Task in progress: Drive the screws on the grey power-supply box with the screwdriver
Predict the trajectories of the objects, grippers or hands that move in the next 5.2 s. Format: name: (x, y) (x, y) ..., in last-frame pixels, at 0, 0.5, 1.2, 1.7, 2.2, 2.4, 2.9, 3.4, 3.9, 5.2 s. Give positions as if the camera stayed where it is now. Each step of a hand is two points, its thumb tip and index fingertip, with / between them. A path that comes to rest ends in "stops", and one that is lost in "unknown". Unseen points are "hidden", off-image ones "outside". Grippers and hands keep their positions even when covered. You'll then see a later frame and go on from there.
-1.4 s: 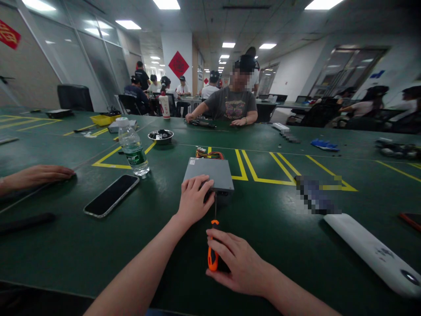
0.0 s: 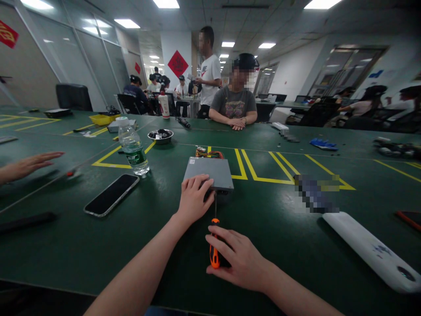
orange and black screwdriver: (215, 235) (215, 235) (237, 236) (240, 232) (234, 236) stops
right hand: (209, 271)/(208, 240) (211, 267)/(207, 241) (240, 265)/(234, 243) (243, 260)/(237, 239) (231, 268)/(223, 245) (234, 270)/(229, 247) (234, 273)/(227, 245) (234, 271)/(227, 246) (232, 270)/(225, 247) (231, 272)/(231, 249)

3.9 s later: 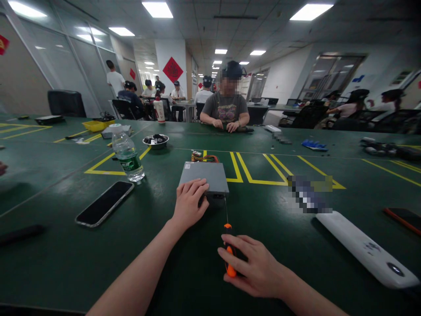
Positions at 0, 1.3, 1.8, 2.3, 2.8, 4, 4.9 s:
right hand: (228, 276)/(221, 252) (227, 278)/(227, 254) (225, 280)/(223, 254) (225, 277)/(225, 254) (223, 279)/(222, 251) (223, 277)/(221, 256) (230, 273)/(227, 260)

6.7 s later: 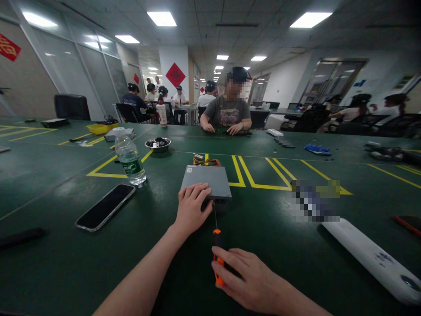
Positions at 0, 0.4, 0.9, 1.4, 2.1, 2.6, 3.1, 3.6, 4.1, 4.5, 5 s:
right hand: (223, 279)/(216, 268) (219, 283)/(210, 265) (219, 283)/(213, 267) (220, 284)/(215, 269) (217, 289)/(213, 265) (217, 287)/(210, 262) (217, 285)/(209, 262) (218, 282)/(208, 261) (217, 283)/(213, 263) (217, 284)/(210, 261) (219, 282)/(214, 261)

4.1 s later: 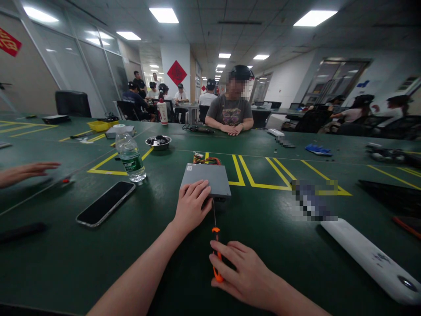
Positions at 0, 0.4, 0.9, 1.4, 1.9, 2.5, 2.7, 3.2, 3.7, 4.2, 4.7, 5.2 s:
orange and black screwdriver: (217, 245) (215, 245) (219, 244) (218, 244) (216, 244) (226, 250) (237, 246) (239, 243) (230, 245) stops
right hand: (215, 279)/(212, 260) (216, 280)/(209, 257) (217, 278)/(213, 258) (216, 282)/(215, 261) (214, 283)/(213, 258) (229, 287)/(225, 265) (238, 280)/(236, 259) (241, 274)/(238, 256) (228, 279)/(224, 261) (227, 285)/(228, 260) stops

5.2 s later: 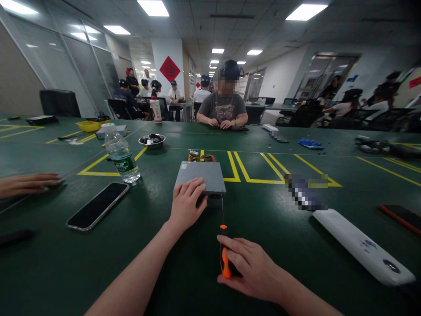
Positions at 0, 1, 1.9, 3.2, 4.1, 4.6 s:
orange and black screwdriver: (224, 241) (224, 242) (227, 241) (224, 242) (213, 240) (212, 241)
right hand: (222, 280)/(222, 256) (221, 277)/(219, 258) (221, 276)/(224, 259) (226, 281)/(223, 259) (214, 279)/(206, 260) (212, 279)/(206, 257)

